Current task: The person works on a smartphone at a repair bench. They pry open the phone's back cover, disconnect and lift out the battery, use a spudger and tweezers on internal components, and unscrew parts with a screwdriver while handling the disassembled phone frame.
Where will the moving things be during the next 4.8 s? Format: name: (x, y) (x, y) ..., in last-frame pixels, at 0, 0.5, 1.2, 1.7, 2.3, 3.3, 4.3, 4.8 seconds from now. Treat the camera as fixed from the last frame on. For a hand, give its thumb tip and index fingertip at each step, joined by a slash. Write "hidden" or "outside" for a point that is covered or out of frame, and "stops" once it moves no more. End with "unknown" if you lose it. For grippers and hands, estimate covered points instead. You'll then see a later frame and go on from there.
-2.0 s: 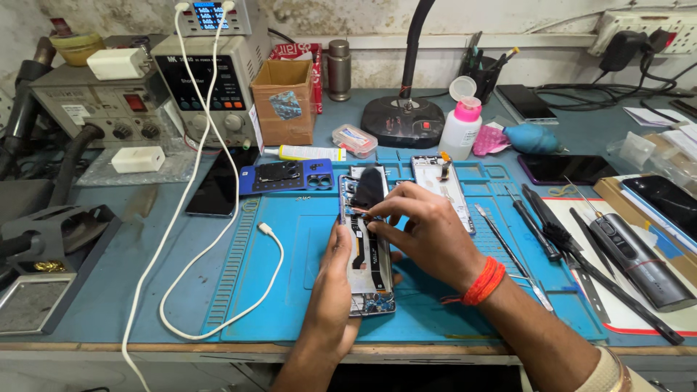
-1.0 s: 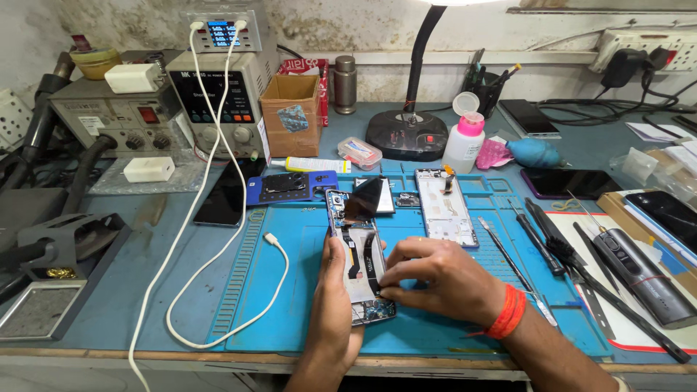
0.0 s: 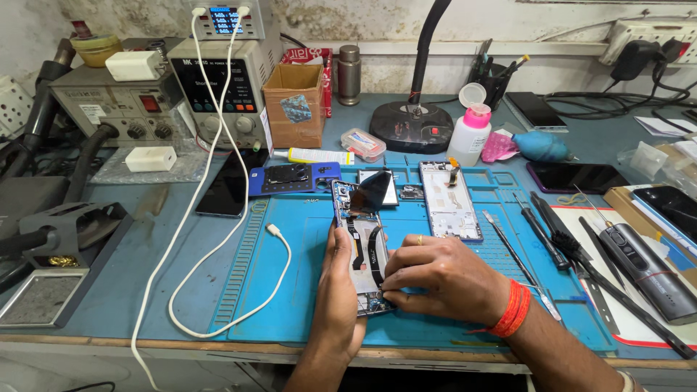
opened smartphone with exposed circuitry and black film flap: (363, 248) (362, 248) (360, 248) (362, 250) (362, 251) (313, 250) (345, 249) (348, 251)
black ribbon flex cable: (372, 254) (372, 253) (369, 253) (371, 252) (371, 250) (336, 218) hidden hidden
left hand: (334, 232)/(360, 219) (335, 232)/(358, 217) (333, 233)/(350, 213) (334, 232)/(350, 212) (332, 234)/(354, 216) (275, 253)/(312, 221) (298, 239)/(349, 219) (306, 239)/(355, 222)
right hand: (394, 301)/(389, 294) (392, 292)/(395, 285) (391, 285)/(392, 276) (404, 265)/(400, 256) (413, 238)/(415, 235) (383, 218)/(370, 210) (390, 241)/(386, 235) (403, 237)/(397, 198)

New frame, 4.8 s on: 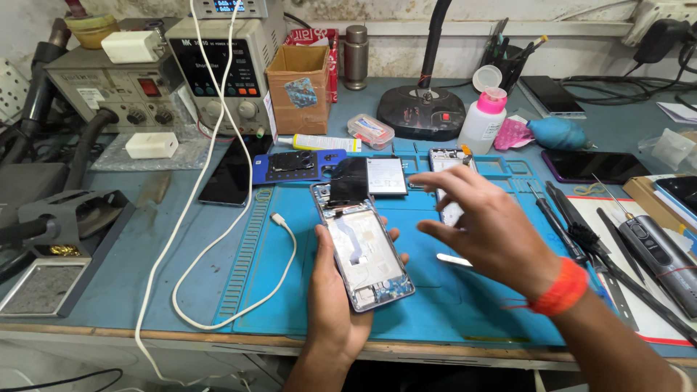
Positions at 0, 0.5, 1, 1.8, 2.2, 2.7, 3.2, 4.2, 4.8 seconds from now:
opened smartphone with exposed circuitry and black film flap: (359, 244) (354, 249) (369, 241) (373, 253) (370, 269) (387, 275) (387, 275) (389, 285) (388, 285)
black precision screwdriver: (559, 228) (559, 228) (559, 228) (559, 228) (559, 228) (559, 224) (658, 209) (484, 251) (479, 256)
left hand: (314, 230)/(366, 212) (322, 259)/(331, 217) (339, 264)/(340, 212) (316, 263)/(328, 220) (323, 277)/(322, 246) (349, 337)/(339, 303) (439, 314)/(434, 230) (424, 329)/(434, 260) (425, 333)/(434, 261)
right hand: (419, 228)/(412, 186) (444, 298)/(442, 236) (410, 311)/(408, 248) (429, 300)/(421, 237) (541, 225)/(547, 214) (565, 235)/(581, 235) (615, 206)/(625, 207) (485, 291)/(487, 221) (480, 290)/(483, 220)

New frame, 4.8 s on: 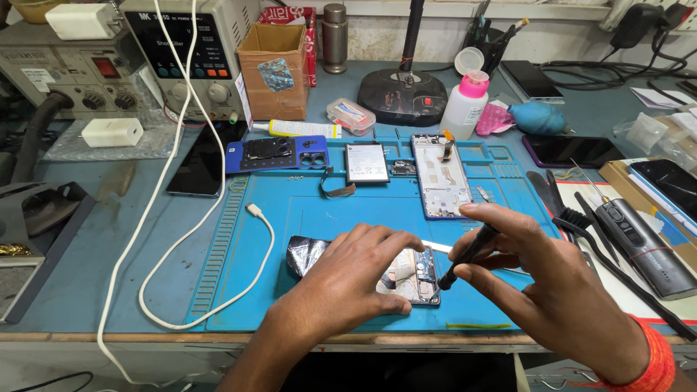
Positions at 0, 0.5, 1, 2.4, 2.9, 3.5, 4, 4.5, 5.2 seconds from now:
black precision screwdriver: (469, 253) (463, 256) (461, 260) (457, 260) (469, 263) (454, 267) (454, 267) (481, 257) (526, 267)
left hand: (408, 321)/(416, 249) (406, 319)/(415, 247) (438, 300)/(445, 223) (447, 294)/(429, 222) (444, 295)/(444, 226) (452, 296)/(430, 230) (437, 289)/(420, 231) (424, 318)/(422, 238) (402, 313)/(426, 246)
right hand: (463, 276)/(465, 206) (450, 280)/(451, 211) (455, 280)/(433, 223) (448, 280)/(431, 222) (457, 278)/(447, 224) (437, 285)/(429, 227) (451, 285)/(432, 228) (477, 256)/(486, 202) (519, 278)/(536, 225)

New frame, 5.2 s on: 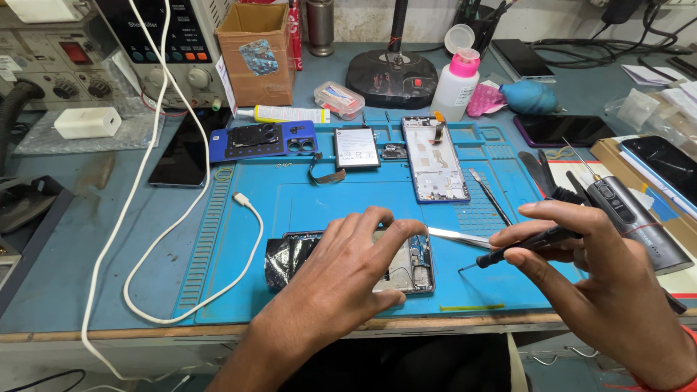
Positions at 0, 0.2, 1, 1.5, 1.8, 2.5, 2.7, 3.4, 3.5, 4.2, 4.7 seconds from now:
black precision screwdriver: (523, 246) (522, 247) (481, 253) (465, 257) (466, 255) (459, 253) (444, 270) (442, 273) (442, 273) (440, 276) (450, 264)
left hand: (396, 298)/(419, 229) (395, 298)/(420, 230) (395, 299)/(409, 230) (401, 303)/(408, 232) (400, 302)/(408, 234) (399, 302)/(408, 234) (412, 296)/(427, 238) (435, 280)/(431, 224) (435, 281)/(429, 222) (436, 289)/(449, 220) (449, 295)/(457, 217)
right hand: (514, 259)/(531, 204) (517, 260)/(532, 207) (487, 271)/(476, 250) (470, 273)/(458, 251) (467, 272)/(459, 249) (450, 274)/(463, 253) (453, 262)/(488, 264) (466, 290)/(447, 270) (475, 290)/(453, 269) (481, 283)/(412, 256) (462, 277)/(413, 259)

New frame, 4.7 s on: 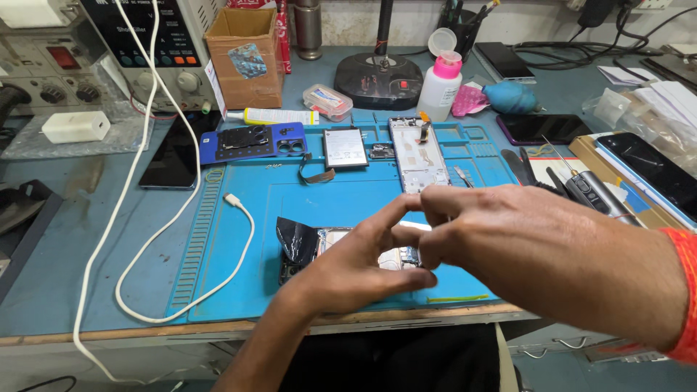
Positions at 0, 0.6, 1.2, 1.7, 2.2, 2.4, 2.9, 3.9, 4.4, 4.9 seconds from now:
black precision screwdriver: (436, 253) (447, 240) (441, 251) (435, 262) (446, 251) (446, 252) (457, 242) (496, 205) (488, 198) (520, 222)
left hand: (436, 282)/(442, 208) (432, 278)/(437, 210) (434, 287)/(439, 212) (400, 294)/(409, 261) (402, 291)/(411, 263) (402, 291)/(412, 263) (411, 297)/(415, 279) (411, 276)/(412, 276) (412, 291)/(410, 287) (412, 287)/(416, 278)
right hand: (447, 264)/(401, 248) (457, 258)/(457, 241) (456, 270)/(434, 257) (442, 274)/(447, 260) (459, 273)/(449, 261) (451, 274)/(441, 267) (464, 263)/(447, 255) (505, 216)/(502, 202) (498, 211)/(500, 197) (526, 222)/(532, 206)

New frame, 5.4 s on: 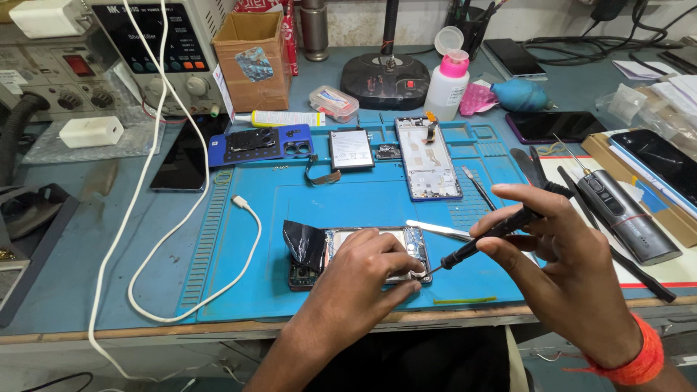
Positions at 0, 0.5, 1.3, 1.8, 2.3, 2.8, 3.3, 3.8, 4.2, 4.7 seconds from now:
black precision screwdriver: (495, 231) (494, 231) (488, 229) (459, 230) (455, 239) (471, 235) (489, 223) (485, 231) stops
left hand: (416, 289)/(419, 275) (414, 292)/(416, 274) (418, 290)/(417, 279) (418, 291)/(417, 281) (416, 289)/(416, 278) (414, 289)/(414, 272) (414, 289)/(415, 263) stops
right hand: (485, 246)/(501, 187) (482, 246)/(497, 187) (476, 246)/(483, 189) (449, 251)/(441, 188) (463, 255)/(439, 211) (463, 249)/(449, 206) (493, 230)/(496, 188) (486, 241)/(492, 205) stops

